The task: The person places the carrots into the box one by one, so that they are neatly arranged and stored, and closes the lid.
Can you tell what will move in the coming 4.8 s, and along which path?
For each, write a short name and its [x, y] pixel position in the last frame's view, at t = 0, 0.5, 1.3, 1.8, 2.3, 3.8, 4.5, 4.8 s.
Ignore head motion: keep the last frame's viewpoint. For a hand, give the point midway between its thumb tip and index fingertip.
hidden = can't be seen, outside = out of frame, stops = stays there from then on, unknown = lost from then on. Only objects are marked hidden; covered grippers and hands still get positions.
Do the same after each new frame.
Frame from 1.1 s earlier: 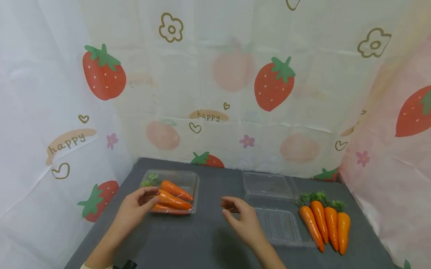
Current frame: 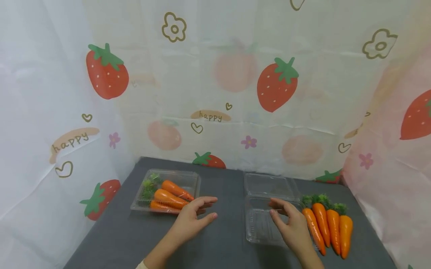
clear plastic clamshell box: [274, 211] [274, 211] [274, 212] [275, 212] [275, 212] [265, 213] stops
orange carrot with green top: [313, 225] [313, 225] [313, 225] [313, 225] [313, 225] [308, 225] [311, 220] [310, 213]
left hand: [216, 202] [237, 216] [247, 219] [250, 223] [252, 224] [237, 224] stops
right hand: [263, 199] [286, 205] [309, 209] [309, 216] [308, 218] [302, 221] [306, 218] [304, 212]

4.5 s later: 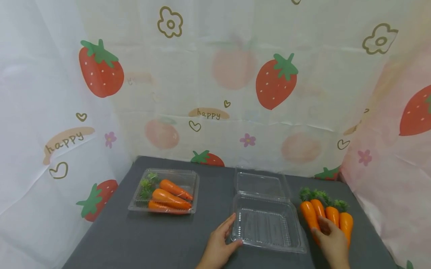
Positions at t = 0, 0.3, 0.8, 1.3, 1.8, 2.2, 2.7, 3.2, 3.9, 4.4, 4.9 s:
orange carrot with green top: [311, 218] [310, 211] [287, 208] [268, 215] [260, 224] [257, 231] stops
right hand: [305, 216] [303, 210] [284, 205] [268, 210] [260, 217] [257, 222] [255, 226] [255, 224] [276, 206] [300, 206] [311, 211]

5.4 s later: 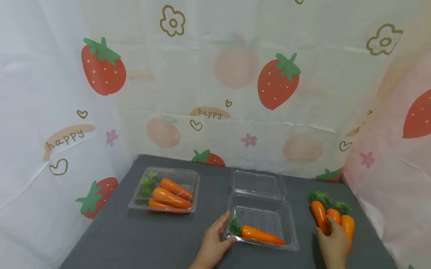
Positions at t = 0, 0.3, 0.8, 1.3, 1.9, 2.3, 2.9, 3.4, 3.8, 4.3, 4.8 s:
orange carrot with green top: [321, 217] [320, 217] [314, 216] [307, 215] [305, 216] [309, 216] [308, 208] [293, 205] [283, 208] [272, 212] [265, 215]
right hand: [313, 216] [312, 217] [309, 218] [306, 219] [300, 217] [308, 216] [306, 210] [293, 207] [283, 207] [274, 210] [267, 212]

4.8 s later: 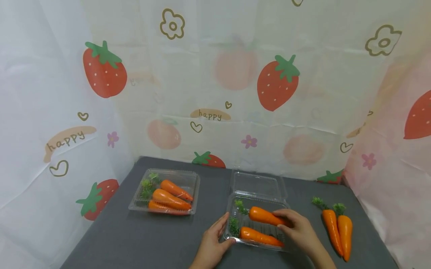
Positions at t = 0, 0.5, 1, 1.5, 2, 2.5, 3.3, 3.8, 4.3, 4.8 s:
orange carrot with green top: [265, 217] [260, 220] [258, 222] [257, 224] stops
right hand: [267, 213] [263, 216] [260, 218] [259, 220] [258, 219] [269, 213] [304, 202] [314, 200] [317, 203] [313, 205]

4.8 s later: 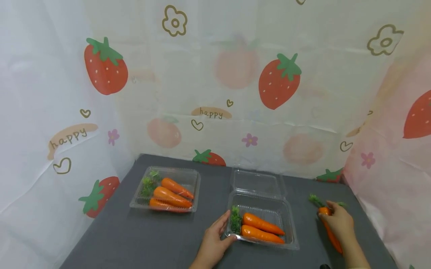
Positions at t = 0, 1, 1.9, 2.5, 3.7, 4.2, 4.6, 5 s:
orange carrot with green top: [329, 225] [324, 212] [298, 200] [280, 199] [262, 203] [260, 206] stops
right hand: [313, 203] [306, 195] [282, 189] [266, 191] [248, 195] [247, 198] stops

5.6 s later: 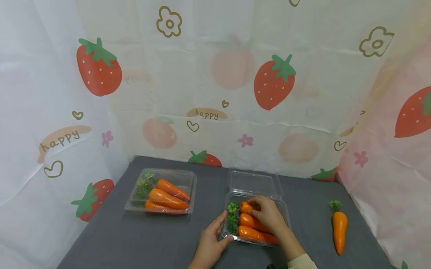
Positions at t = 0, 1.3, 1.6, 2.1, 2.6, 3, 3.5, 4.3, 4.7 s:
orange carrot with green top: [340, 228] [340, 228] [340, 228] [340, 228] [340, 227] [339, 228] [337, 225] [330, 217] [316, 209]
right hand: [243, 202] [273, 211] [290, 210] [316, 214] [326, 221] [327, 223] [332, 224] [326, 217] [313, 210]

